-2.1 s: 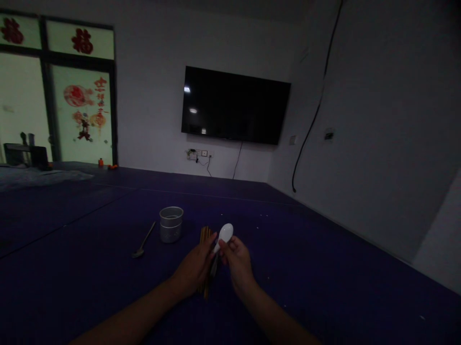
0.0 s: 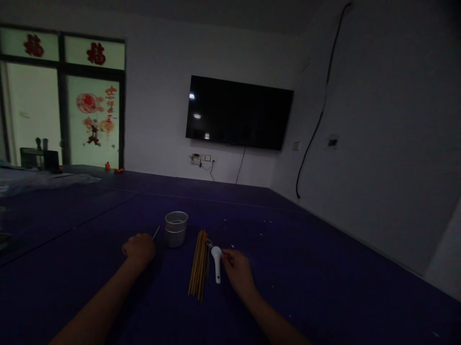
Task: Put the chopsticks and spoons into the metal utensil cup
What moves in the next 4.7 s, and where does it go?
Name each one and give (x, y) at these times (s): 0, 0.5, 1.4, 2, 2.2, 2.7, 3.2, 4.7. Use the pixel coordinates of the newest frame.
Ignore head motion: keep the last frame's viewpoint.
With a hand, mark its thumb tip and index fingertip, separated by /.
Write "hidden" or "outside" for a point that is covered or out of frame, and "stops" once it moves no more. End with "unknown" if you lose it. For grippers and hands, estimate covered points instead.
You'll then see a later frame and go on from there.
long metal spoon: (154, 236) (156, 204) (244, 243) (237, 238) (239, 238) (230, 250) (227, 262) (228, 264)
metal utensil cup: (176, 229) (176, 229) (176, 229) (176, 229) (176, 229) (176, 229) (176, 229) (249, 241)
left hand: (145, 243)/(146, 246) (152, 218)/(151, 218) (216, 271)/(224, 250) (212, 264)/(221, 257) (213, 263)/(220, 260) (210, 261)/(214, 264) (205, 252)/(208, 254) (197, 246)/(192, 257)
right hand: (223, 256)/(216, 252) (224, 250)/(220, 246) (240, 245)/(229, 251) (222, 251)/(217, 250) (224, 250)/(217, 254) (226, 253)/(223, 252) (225, 259)/(224, 261) (239, 241)/(258, 229)

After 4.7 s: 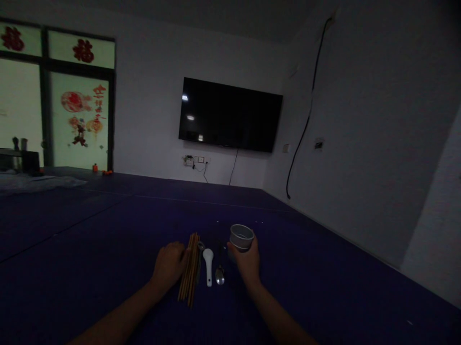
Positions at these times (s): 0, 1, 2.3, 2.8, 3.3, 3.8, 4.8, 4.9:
pair of wooden chopsticks: hidden hidden hidden hidden hidden (184, 265) (184, 253) (184, 254)
left hand: (188, 249)/(184, 260) (188, 255)/(182, 266) (186, 254)/(183, 260) (187, 252)/(184, 258) (189, 254)/(185, 262) (188, 257)/(184, 262) (182, 260)/(181, 262) (181, 260)/(181, 263)
right hand: (231, 242)/(250, 229) (194, 283)/(188, 280) (200, 275)/(199, 278) stops

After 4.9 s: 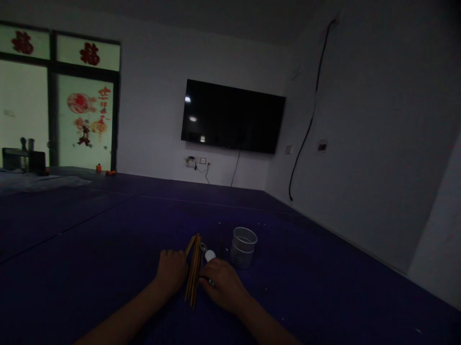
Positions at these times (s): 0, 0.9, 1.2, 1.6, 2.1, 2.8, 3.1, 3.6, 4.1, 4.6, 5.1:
pair of wooden chopsticks: (185, 255) (213, 266) (213, 271) (207, 279) (206, 279) (277, 244) (270, 229) (255, 228) stops
left hand: (183, 261)/(182, 264) (210, 271)/(211, 270) (212, 271)/(210, 277) (211, 279)/(217, 258) (206, 285)/(219, 273) (199, 253)/(202, 255) (194, 255)/(196, 258) stops
right hand: (201, 280)/(200, 281) (220, 258)/(211, 242) (216, 257)/(214, 256) (216, 259)/(216, 263) (214, 264)/(210, 250) (259, 235)/(250, 234) (259, 233)/(250, 239) (248, 236)/(244, 239) (251, 235)/(243, 241) (254, 233)/(272, 223) (211, 269)/(208, 266)

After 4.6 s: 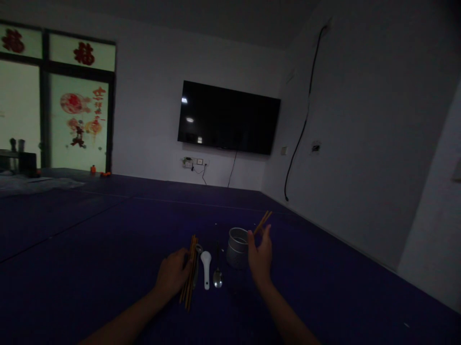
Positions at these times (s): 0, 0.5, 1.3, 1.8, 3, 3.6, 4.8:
left hand: (190, 259)/(190, 260) (190, 260)/(190, 261) (191, 262)/(190, 265) (189, 263)/(189, 265) (189, 263)/(191, 264) (189, 264)/(189, 264) (190, 264)/(187, 270)
right hand: (250, 233)/(267, 223) (207, 269)/(205, 267) (201, 276)/(202, 280) (201, 275)/(204, 280) (200, 278)/(201, 281) stops

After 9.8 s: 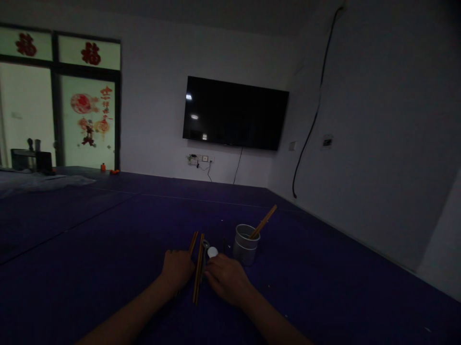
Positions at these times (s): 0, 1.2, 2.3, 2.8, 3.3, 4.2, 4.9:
pair of wooden chopsticks: (190, 251) (227, 249) (266, 228) stops
left hand: (191, 260)/(187, 266) (219, 268)/(216, 266) (205, 257)/(201, 271) (202, 260)/(198, 270) stops
right hand: (207, 273)/(206, 275) (223, 244)/(219, 254) (255, 229)/(261, 235) (222, 257)/(218, 252) (207, 274)/(203, 273) (204, 281)/(202, 281) (203, 284)/(203, 282)

